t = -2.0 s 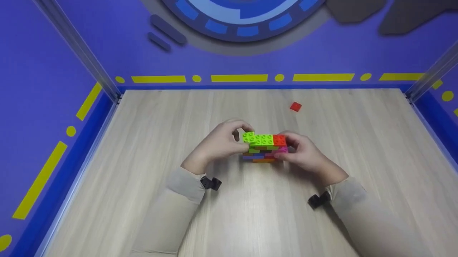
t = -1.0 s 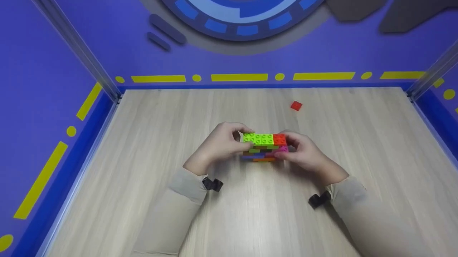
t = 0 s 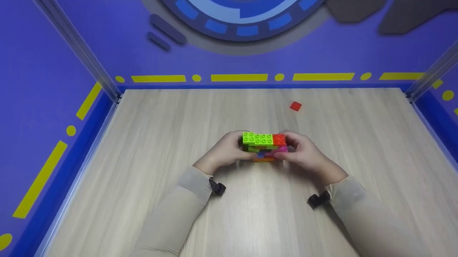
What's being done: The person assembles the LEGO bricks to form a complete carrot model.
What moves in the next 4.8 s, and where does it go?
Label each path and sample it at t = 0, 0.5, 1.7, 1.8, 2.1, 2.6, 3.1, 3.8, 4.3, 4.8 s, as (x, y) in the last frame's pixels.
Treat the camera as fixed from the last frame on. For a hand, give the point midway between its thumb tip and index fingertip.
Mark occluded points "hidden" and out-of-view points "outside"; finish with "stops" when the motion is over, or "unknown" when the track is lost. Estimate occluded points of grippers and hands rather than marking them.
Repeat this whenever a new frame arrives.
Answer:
small red LEGO brick: (296, 106) (296, 106) (294, 106) (294, 106) (292, 107) (292, 112) (293, 125) (286, 137) stops
right hand: (275, 150) (290, 137) (297, 112) (297, 112) (295, 112) (293, 115) (294, 129) (288, 141) stops

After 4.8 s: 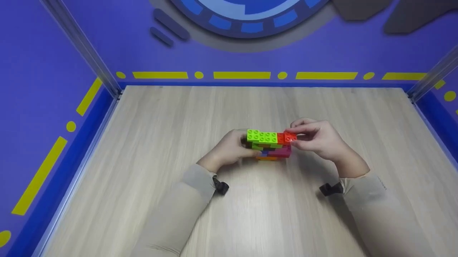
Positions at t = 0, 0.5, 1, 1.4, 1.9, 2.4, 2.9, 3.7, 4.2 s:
multicolored LEGO carrot model: (269, 146) (269, 146) (268, 146) (269, 146) (268, 141) (267, 132) (268, 128) stops
small red LEGO brick: (290, 136) (290, 136) (290, 136) (290, 136) (287, 126) (285, 112) (285, 107) (282, 108) (282, 110)
small lime green LEGO brick: (253, 134) (253, 134) (253, 135) (253, 135) (252, 125) (250, 113) stops
left hand: (265, 149) (265, 149) (263, 150) (253, 151) (251, 145) (250, 136) stops
right hand: (292, 140) (291, 140) (289, 144) (287, 150) (288, 146) (288, 136) stops

